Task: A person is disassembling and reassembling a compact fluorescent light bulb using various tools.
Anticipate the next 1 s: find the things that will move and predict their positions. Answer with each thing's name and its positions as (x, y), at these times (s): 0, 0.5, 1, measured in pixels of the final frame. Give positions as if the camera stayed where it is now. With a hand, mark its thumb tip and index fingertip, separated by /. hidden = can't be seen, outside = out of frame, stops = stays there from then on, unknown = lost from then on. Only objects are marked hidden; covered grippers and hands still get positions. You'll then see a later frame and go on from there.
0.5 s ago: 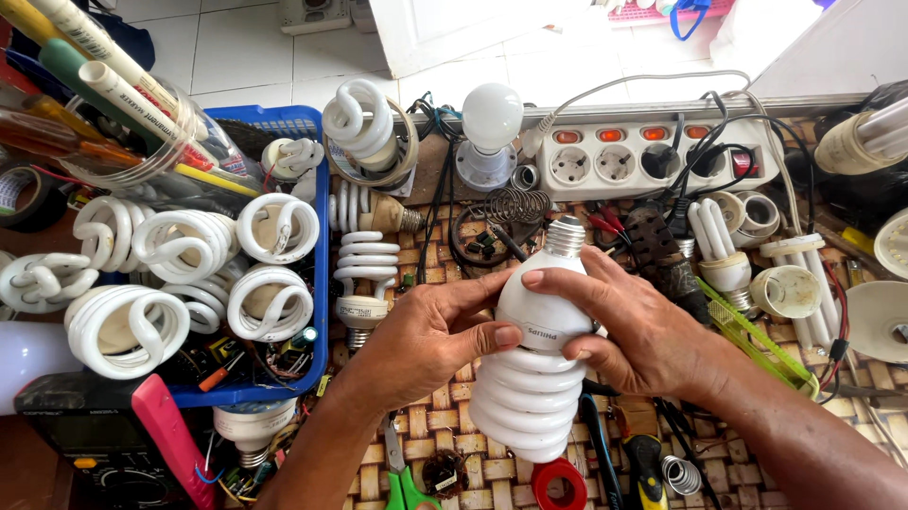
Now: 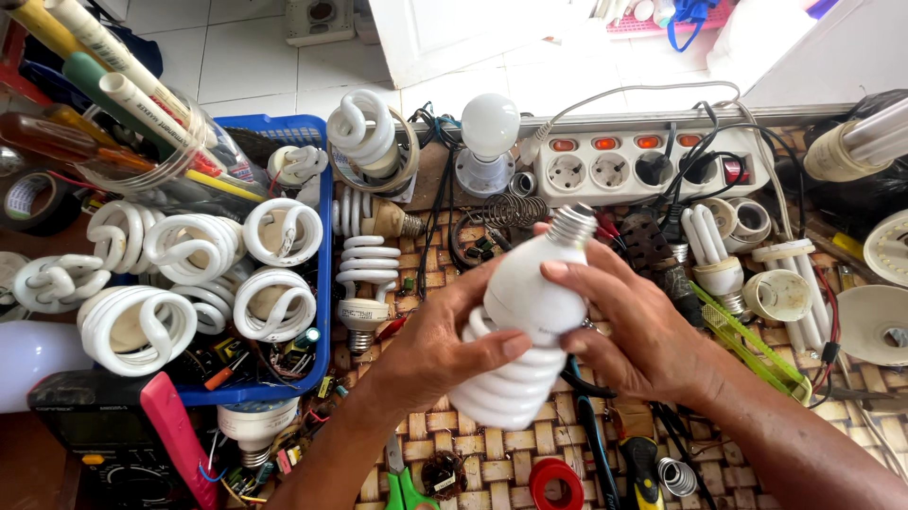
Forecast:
large white spiral CFL bulb: (528, 320) (531, 304) (550, 271)
left hand: (529, 349)/(549, 255) (557, 347)/(496, 254) (554, 336)/(494, 242)
right hand: (584, 354)/(555, 277) (525, 356)/(545, 255) (561, 319)/(603, 235)

